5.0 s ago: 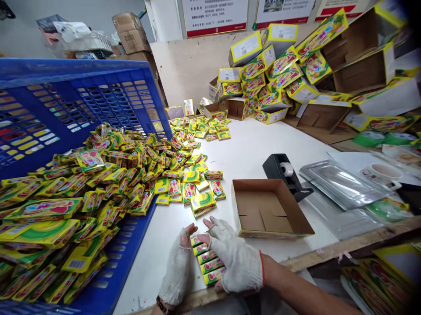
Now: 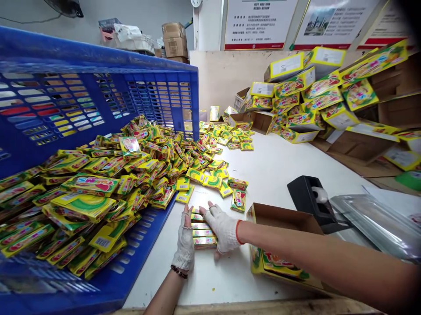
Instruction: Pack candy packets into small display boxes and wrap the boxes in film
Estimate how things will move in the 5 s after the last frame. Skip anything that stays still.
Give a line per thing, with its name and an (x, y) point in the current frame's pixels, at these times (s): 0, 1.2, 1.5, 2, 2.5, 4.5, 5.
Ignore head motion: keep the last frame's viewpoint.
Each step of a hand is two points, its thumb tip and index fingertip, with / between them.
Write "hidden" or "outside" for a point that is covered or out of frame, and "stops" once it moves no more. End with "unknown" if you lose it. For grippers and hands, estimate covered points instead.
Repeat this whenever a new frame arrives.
stack of yellow candy packets: (203, 229) (268, 236) (266, 249) (273, 248) stops
stack of yellow candy packets: hidden hidden hidden (235, 194) (263, 182) (230, 197) (233, 197)
right hand: (223, 259)/(202, 204) (275, 241)/(267, 235) (270, 243)/(260, 239) (279, 245)/(264, 231) (262, 184)/(261, 181) (238, 204)/(230, 190) (238, 211)/(227, 181)

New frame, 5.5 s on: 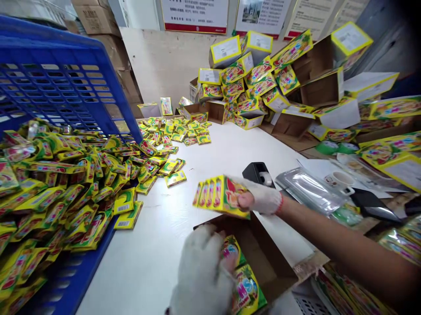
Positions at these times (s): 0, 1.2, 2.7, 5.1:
open cardboard display box: (250, 258) (246, 261) (247, 264) (241, 276)
stack of yellow candy packets: (222, 196) (220, 237) (215, 229) (204, 236)
left hand: (227, 253)/(224, 235) (249, 287)/(240, 256) (254, 288)/(240, 257) (196, 235)/(186, 222)
right hand: (236, 204)/(214, 189) (231, 243)/(214, 226) (219, 229)/(221, 223) (215, 226)/(213, 231)

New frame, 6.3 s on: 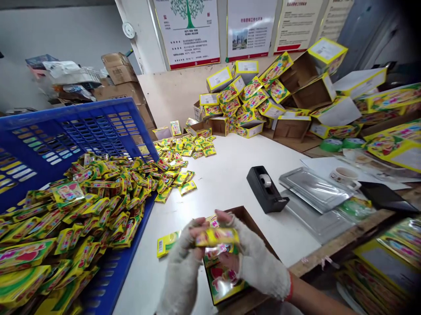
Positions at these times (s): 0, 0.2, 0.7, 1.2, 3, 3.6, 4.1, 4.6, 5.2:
bunch of yellow candy packets: (217, 237) (221, 256) (211, 277) (214, 278) (260, 258) (259, 264) (253, 270) (259, 264) (259, 264)
left hand: (201, 243)/(199, 229) (196, 247)/(203, 227) (192, 255)/(213, 244) (189, 261)/(210, 237) (237, 283)/(233, 254) (240, 284)/(234, 254) (245, 295)/(237, 257) (159, 226)/(154, 218) (133, 227)/(133, 223)
right hand: (224, 254)/(221, 218) (225, 260)/(213, 241) (229, 290)/(217, 262) (231, 289)/(220, 273) (249, 257)/(249, 255) (258, 265)/(254, 256) (259, 279)/(252, 266) (249, 251)/(239, 247) (239, 221)/(236, 221)

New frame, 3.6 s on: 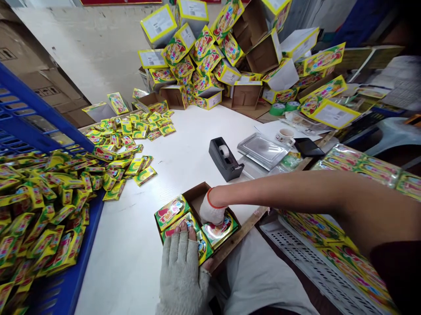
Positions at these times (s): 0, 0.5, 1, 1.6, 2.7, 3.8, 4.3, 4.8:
bunch of yellow candy packets: hidden hidden hidden hidden hidden (159, 197) (183, 204) (198, 208)
left hand: (203, 255)/(195, 232) (205, 266)/(196, 236) (107, 232)/(98, 224) (62, 247)/(63, 241) (92, 250)/(75, 254) (149, 221)/(163, 207) (192, 235)/(178, 216) (193, 237)/(179, 215)
right hand: (220, 230)/(217, 224) (221, 241)/(216, 232) (210, 223)/(202, 222) (196, 200)/(195, 200) (208, 226)/(199, 220) (160, 192)/(164, 193) unknown

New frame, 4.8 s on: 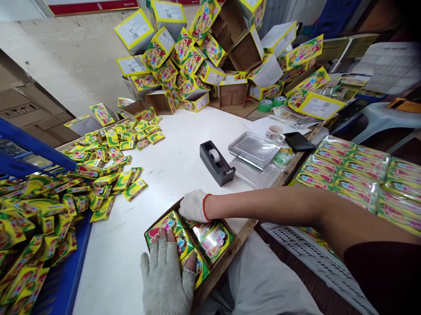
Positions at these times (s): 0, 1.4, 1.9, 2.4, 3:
bunch of yellow candy packets: (191, 221) (193, 217) (193, 217) (193, 211) (193, 211)
left hand: (188, 255)/(171, 231) (188, 253)/(174, 235) (163, 246)/(158, 228) unknown
right hand: (185, 215)/(187, 215) (200, 226)/(194, 215) (193, 228)/(189, 216) (201, 230)/(196, 231) (205, 208)/(204, 212)

